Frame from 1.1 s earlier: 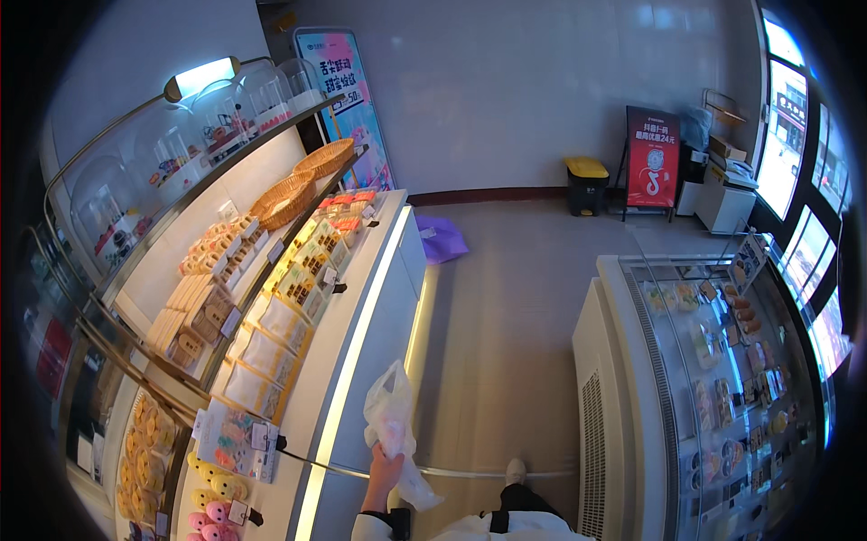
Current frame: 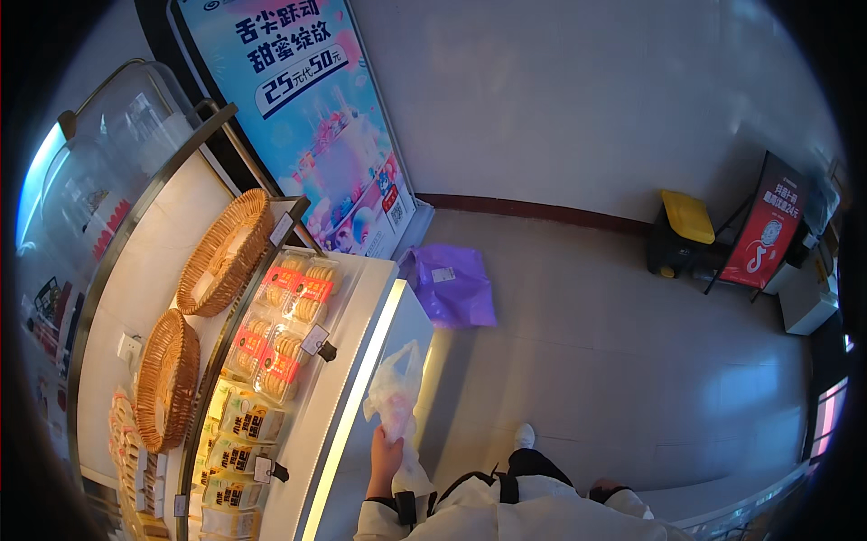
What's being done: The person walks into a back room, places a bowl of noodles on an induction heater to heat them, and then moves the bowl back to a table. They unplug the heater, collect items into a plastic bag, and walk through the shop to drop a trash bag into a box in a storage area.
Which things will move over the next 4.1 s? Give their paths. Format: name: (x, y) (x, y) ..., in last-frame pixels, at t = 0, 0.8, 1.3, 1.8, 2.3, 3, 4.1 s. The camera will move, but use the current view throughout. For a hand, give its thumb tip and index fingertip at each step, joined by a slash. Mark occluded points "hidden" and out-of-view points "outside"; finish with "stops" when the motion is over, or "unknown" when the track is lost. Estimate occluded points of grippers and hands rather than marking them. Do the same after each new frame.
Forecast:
clear plastic bag with pink contents: (396, 403) (430, 321) (458, 371) (496, 307) hidden hidden hidden
purple plastic mailer bag: (451, 284) (451, 284) (445, 283) (461, 240) (427, 239) (407, 294) (402, 198)
blue advertising banner stand: (312, 124) (312, 124) (312, 124) (312, 124) (312, 124) (298, 98) (445, 51)
left hand: (403, 438)/(387, 422) (434, 345)/(415, 333) (475, 376)/(458, 370) (463, 303)/(478, 310) (444, 310)/(438, 307) (489, 391)/(481, 397) (404, 227)/(392, 226)
right hand: (592, 488)/(594, 488) (541, 322)/(543, 320) (493, 314)/(506, 312) (495, 288)/(490, 293) (384, 175)/(373, 180) (254, 169)/(257, 169) (497, 83)/(493, 101)

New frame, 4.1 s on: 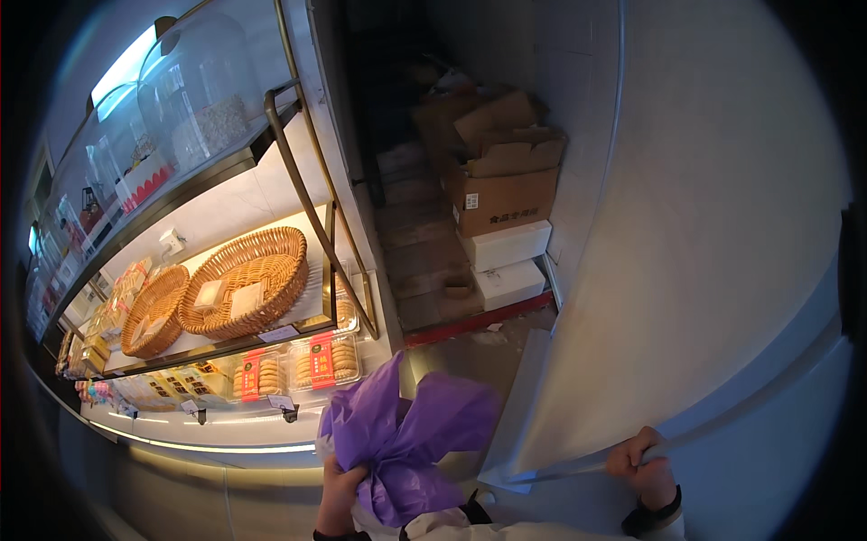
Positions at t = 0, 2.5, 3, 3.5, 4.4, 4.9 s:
purple plastic mailer bag: (401, 440) (447, 113) (447, 113) (447, 113) (447, 113) hidden
blue advertising banner stand: (698, 250) (709, 226) (709, 226) (709, 226) (684, 314) (536, 189)
left hand: (365, 468)/(364, 450) (480, 133)/(466, 123) (475, 190)/(476, 189) (491, 360)/(499, 358) (321, 490)/(327, 485) outside

